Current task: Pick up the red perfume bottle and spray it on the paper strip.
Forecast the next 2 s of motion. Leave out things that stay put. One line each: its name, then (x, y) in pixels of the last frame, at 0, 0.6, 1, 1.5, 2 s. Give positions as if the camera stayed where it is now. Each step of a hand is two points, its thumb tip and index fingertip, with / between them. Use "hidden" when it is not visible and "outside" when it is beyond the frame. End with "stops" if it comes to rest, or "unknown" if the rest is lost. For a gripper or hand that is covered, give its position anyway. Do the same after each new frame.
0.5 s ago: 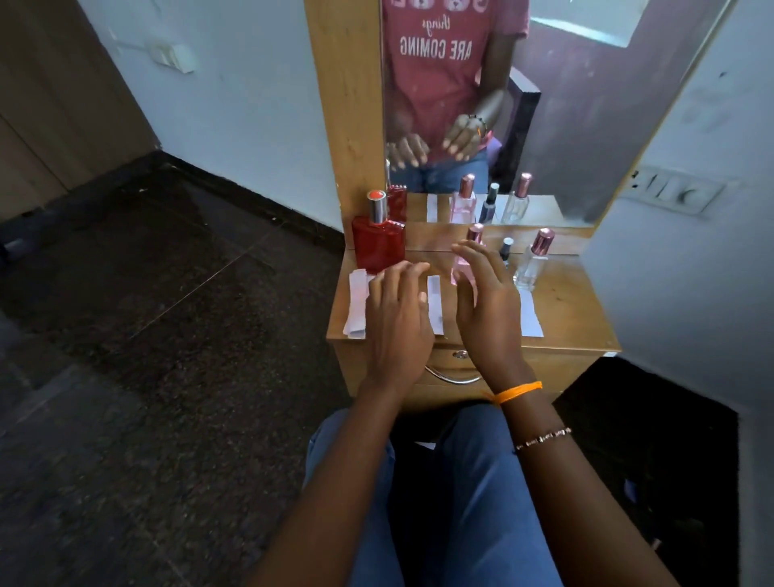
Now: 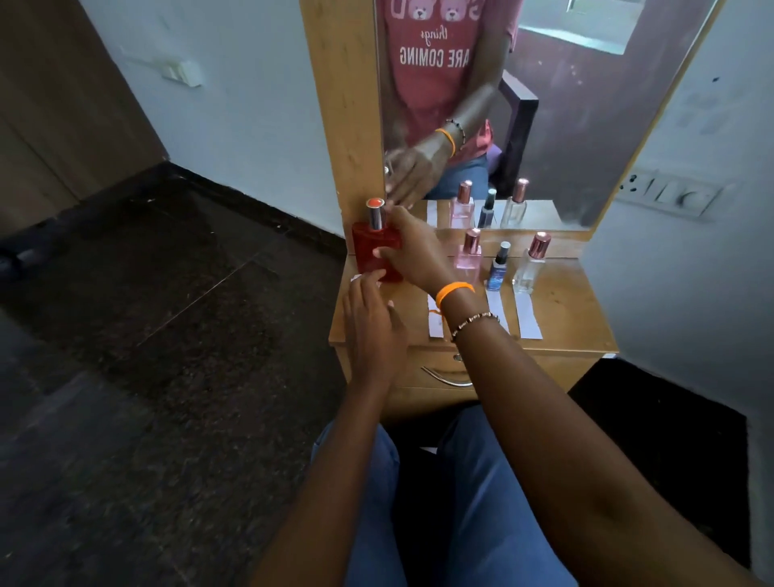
red perfume bottle: (376, 246) (420, 225) (430, 253) (430, 257) (437, 260)
left hand: (387, 301)/(382, 273) (421, 335)/(434, 307) (418, 341)/(432, 307) (418, 342)/(431, 306) (420, 308)/(419, 269)
right hand: (382, 255)/(383, 214) (429, 218)/(433, 201) (434, 245)/(444, 237) (429, 250)/(449, 238) (539, 268)/(538, 252)

